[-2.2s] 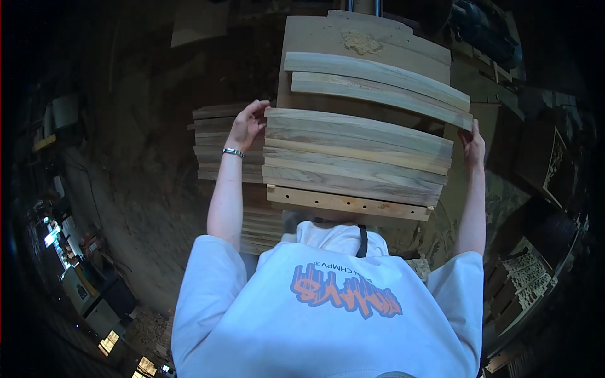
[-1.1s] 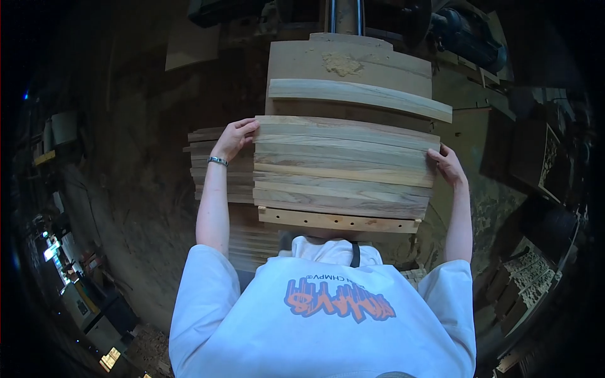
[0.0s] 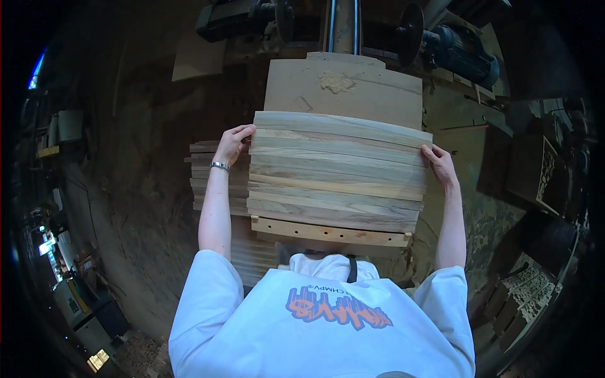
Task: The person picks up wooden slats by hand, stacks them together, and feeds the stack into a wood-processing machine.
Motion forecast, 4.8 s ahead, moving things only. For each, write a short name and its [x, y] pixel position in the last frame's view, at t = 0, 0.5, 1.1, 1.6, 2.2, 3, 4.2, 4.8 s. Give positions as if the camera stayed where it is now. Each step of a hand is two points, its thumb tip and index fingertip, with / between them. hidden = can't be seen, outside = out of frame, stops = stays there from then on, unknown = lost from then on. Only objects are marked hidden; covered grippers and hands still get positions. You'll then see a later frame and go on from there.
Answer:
bundle of curved wooden slats: [340, 142] [342, 144] [335, 145] [330, 164] [340, 122] [340, 117] [331, 80] [336, 191]
bundle of curved wooden slats: [336, 200] [334, 194] [336, 190] [330, 202] [335, 170] [342, 157] [334, 121] [336, 226]
sliding saw table with wooden fence: [339, 146] [339, 146] [339, 146] [339, 146] [340, 123] [341, 121] [332, 83] [337, 185]
left hand: [252, 126]/[256, 126] [250, 156]/[254, 150] [246, 200]/[252, 194] [314, 185]/[313, 171] [352, 104]/[345, 88] [342, 81]/[334, 68] [336, 53]/[327, 39] [347, 187]/[334, 166]
right hand: [424, 146]/[420, 145] [420, 172]/[417, 168] [417, 203]/[414, 197] [316, 224]/[334, 206] [319, 189]/[334, 173] [318, 178]/[334, 161] [314, 140]/[338, 113] [317, 247]/[341, 228]

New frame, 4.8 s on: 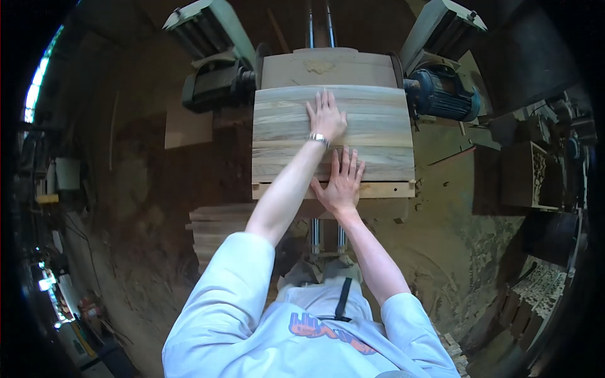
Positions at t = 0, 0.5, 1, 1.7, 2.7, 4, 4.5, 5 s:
bundle of curved wooden slats: [332, 112] [329, 207] [333, 222] [339, 204] outside [486, 376] outside outside
bundle of curved wooden slats: [333, 161] [331, 251] [335, 269] [338, 263] [243, 297] outside outside outside
sliding saw table with wooden fence: [332, 121] [330, 207] [335, 220] stops
left hand: [343, 116]/[328, 96] [267, 259]/[252, 247] [262, 239]/[255, 231] [322, 228]/[345, 177] outside [493, 375]/[487, 372] outside outside
right hand: [311, 179]/[339, 151] [370, 251]/[403, 238] [412, 218]/[413, 225] [333, 294]/[340, 253] [238, 354]/[211, 298] outside outside outside

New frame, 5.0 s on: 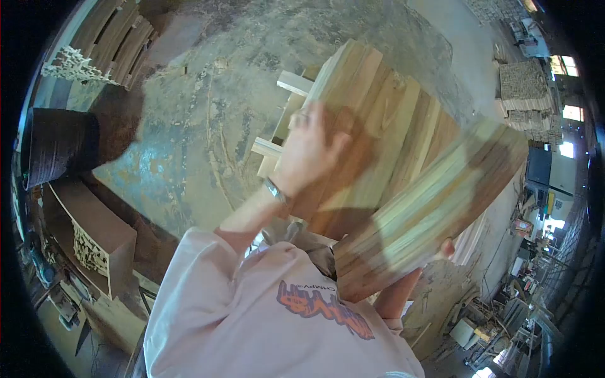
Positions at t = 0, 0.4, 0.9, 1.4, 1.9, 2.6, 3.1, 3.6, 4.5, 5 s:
bundle of curved wooden slats: [430, 213] [318, 129] [291, 119] hidden hidden hidden hidden hidden hidden hidden
left hand: [346, 141]/[323, 111] [324, 134]/[315, 85] [289, 117]/[286, 106] [305, 121]/[297, 102] [444, 327]/[452, 320] [392, 303]/[393, 299] [382, 312]/[395, 302] [384, 310]/[396, 302] [387, 303]/[396, 294] [387, 305]/[401, 296]
right hand: [446, 224]/[442, 208] [338, 115]/[322, 93] [306, 163]/[336, 130] [346, 249]/[358, 222] [386, 330]/[383, 325] [373, 318]/[360, 328] [378, 314]/[373, 318] [372, 312]/[358, 322] [377, 309]/[372, 320] [376, 308]/[369, 319]

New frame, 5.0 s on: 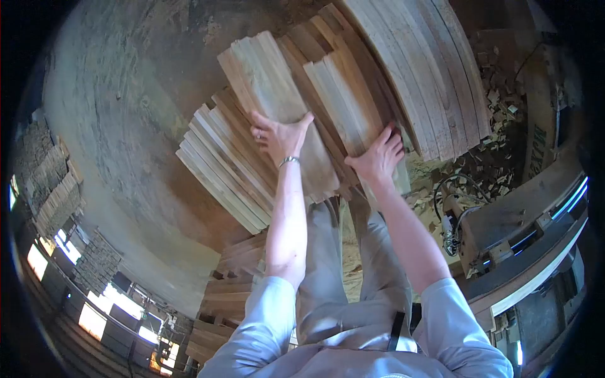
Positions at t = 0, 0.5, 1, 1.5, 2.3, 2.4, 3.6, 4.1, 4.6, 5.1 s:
bundle of curved wooden slats: [279, 113] [270, 133] [223, 304] outside [516, 281] stops
bundle of curved wooden slats: [354, 123] [341, 146] outside [501, 345] [472, 318] [471, 313] [474, 326] [479, 332] [467, 339] [472, 345]
left hand: [312, 116]/[251, 115] [286, 154]/[247, 133] [241, 371]/[214, 305] outside [516, 323]/[533, 320] [529, 335]/[540, 331] [476, 322]/[472, 293] [494, 307]/[487, 289] [480, 316]/[481, 292] [521, 286]/[519, 268]
right hand: [351, 157]/[395, 121] [338, 181]/[383, 137] outside [476, 341]/[518, 328] [454, 342]/[455, 336] [454, 340]/[453, 332] [435, 339]/[437, 329] [460, 333]/[461, 324] [452, 338]/[452, 325] [475, 331]/[469, 325]

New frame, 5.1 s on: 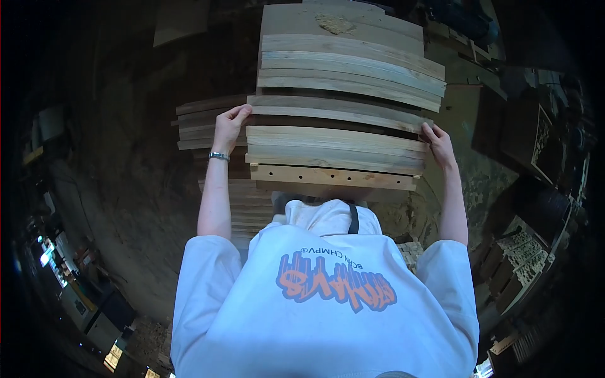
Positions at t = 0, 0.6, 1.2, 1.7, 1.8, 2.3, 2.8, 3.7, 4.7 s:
bundle of curved wooden slats: [353, 68] [348, 72] [348, 73] [343, 72] [342, 81] [342, 91] [341, 84] [343, 78] outside
bundle of curved wooden slats: [337, 141] [338, 139] [338, 139] [338, 139] [338, 139] [338, 139] [338, 139] [337, 140] [346, 3]
sliding saw table with wooden fence: [340, 93] [340, 93] [340, 93] [340, 93] [340, 93] [340, 93] [340, 93] [341, 89] outside
left hand: [247, 109]/[249, 106] [246, 81]/[251, 81] [248, 90]/[256, 91] [248, 69]/[251, 72] [246, 77]/[250, 78] [247, 72]/[257, 72] [249, 62]/[251, 65] [352, 73]/[349, 55] outside
right hand: [425, 124]/[420, 129] [430, 102]/[423, 104] [427, 111]/[421, 111] [429, 90]/[423, 93] [427, 99]/[423, 101] [428, 102]/[422, 105] [427, 84]/[422, 86] [319, 165]/[339, 137] [330, 10]/outside

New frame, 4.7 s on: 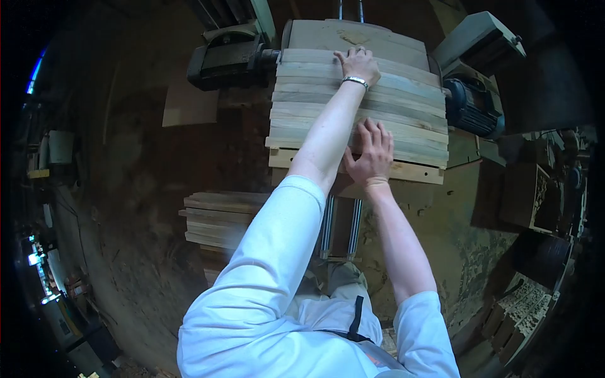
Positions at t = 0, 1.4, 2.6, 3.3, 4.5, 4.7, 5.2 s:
bundle of curved wooden slats: [361, 80] [356, 38] [359, 148] [350, 224] [357, 218] [358, 262] outside
bundle of curved wooden slats: [359, 132] [356, 74] [354, 211] [342, 280] [346, 282] [377, 275] [361, 351]
sliding saw table with wooden fence: [359, 93] [355, 49] [358, 172] [355, 246] stops
left hand: [373, 65]/[365, 55] [372, 25]/[366, 14] [355, 184]/[354, 163] [269, 278]/[264, 267] [348, 250]/[375, 198] [357, 302]/[363, 242] outside
right hand: [344, 146]/[362, 125] [351, 80]/[363, 63] [332, 233]/[355, 207] [417, 276]/[419, 275] [342, 308]/[354, 273] [351, 300]/[355, 265] [319, 333]/[308, 332]

